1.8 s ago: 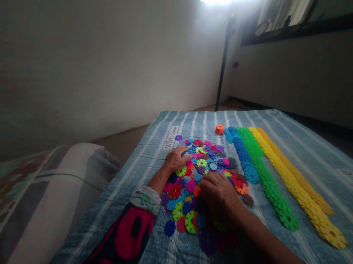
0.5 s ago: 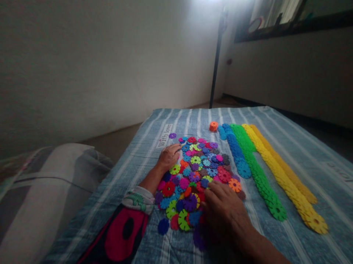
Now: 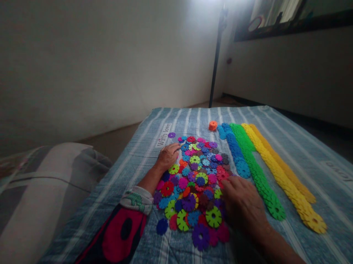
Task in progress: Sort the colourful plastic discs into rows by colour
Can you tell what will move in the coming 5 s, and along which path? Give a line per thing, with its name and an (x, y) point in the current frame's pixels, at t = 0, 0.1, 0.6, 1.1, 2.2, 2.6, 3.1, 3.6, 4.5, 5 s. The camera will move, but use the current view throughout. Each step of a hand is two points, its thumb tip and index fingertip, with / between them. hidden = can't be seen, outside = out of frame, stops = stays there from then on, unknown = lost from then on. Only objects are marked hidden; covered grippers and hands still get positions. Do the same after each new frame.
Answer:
orange plastic disc: (232, 187) (231, 187) (229, 188) (229, 191) (213, 124) stops
right hand: (225, 190)/(221, 194) (231, 190)/(227, 192) (229, 189)/(225, 190) (229, 192)/(222, 188) (217, 126)/(216, 122) (212, 125)/(208, 120) (213, 124)/(210, 120) (209, 144)/(208, 144) (208, 146)/(206, 143) (189, 142)/(188, 141)

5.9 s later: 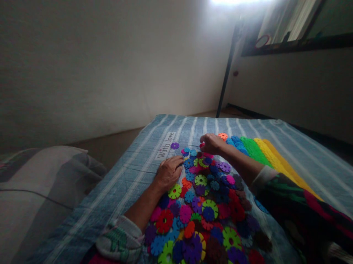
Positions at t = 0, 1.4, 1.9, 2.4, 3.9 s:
red plastic disc: (202, 146) (221, 147) (224, 147) stops
right hand: (204, 149)/(201, 145) (220, 148)/(223, 149) (231, 174)/(229, 173) (230, 203)/(229, 203) (210, 211)/(210, 213)

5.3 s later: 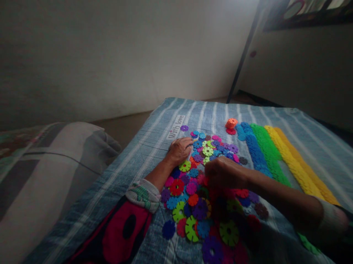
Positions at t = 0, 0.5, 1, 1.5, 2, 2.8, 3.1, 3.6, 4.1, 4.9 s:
dark orange plastic disc: (193, 199) (189, 202) (190, 206) (190, 211) (193, 204) (238, 118) (232, 120) stops
right hand: (213, 179)/(211, 181) (193, 199)/(200, 204) (195, 201)/(195, 202) (198, 211)/(193, 214) (197, 200)/(195, 201) (237, 120)/(237, 117) (233, 119)/(233, 117) (237, 119)/(234, 117) (223, 130)/(224, 130) (232, 121)/(232, 120)

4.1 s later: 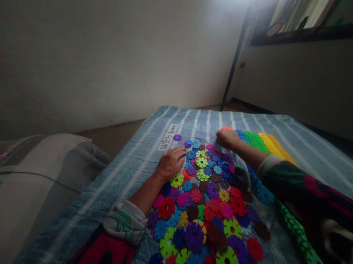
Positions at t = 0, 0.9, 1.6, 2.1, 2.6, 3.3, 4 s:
right hand: (219, 140)/(219, 139) (226, 130)/(227, 129) (227, 139)/(219, 128) (226, 138)/(219, 130) (224, 135)/(219, 125) (220, 167)/(215, 163) (225, 204)/(222, 209)

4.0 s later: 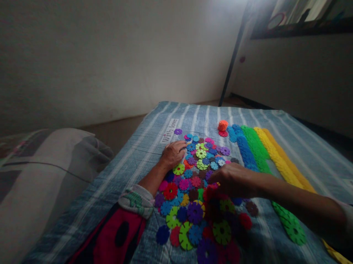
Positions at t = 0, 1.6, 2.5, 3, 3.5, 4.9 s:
red plastic disc: (170, 191) (170, 187) hidden hidden (225, 131) (225, 131)
lime green plastic disc: (201, 153) (201, 153) (201, 153) (201, 153) (201, 153) (210, 153)
right hand: (221, 187)/(218, 191) (178, 193)/(176, 194) unknown

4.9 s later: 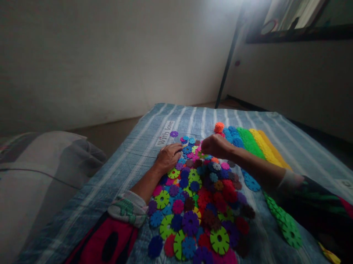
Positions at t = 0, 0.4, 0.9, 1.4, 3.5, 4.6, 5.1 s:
lime green plastic disc: (206, 156) (271, 189) (340, 243) (342, 251) hidden (205, 132) (203, 131)
right hand: (206, 150)/(204, 153) (267, 185)/(267, 190) (331, 234)/(337, 243) (333, 242)/(335, 251) unknown

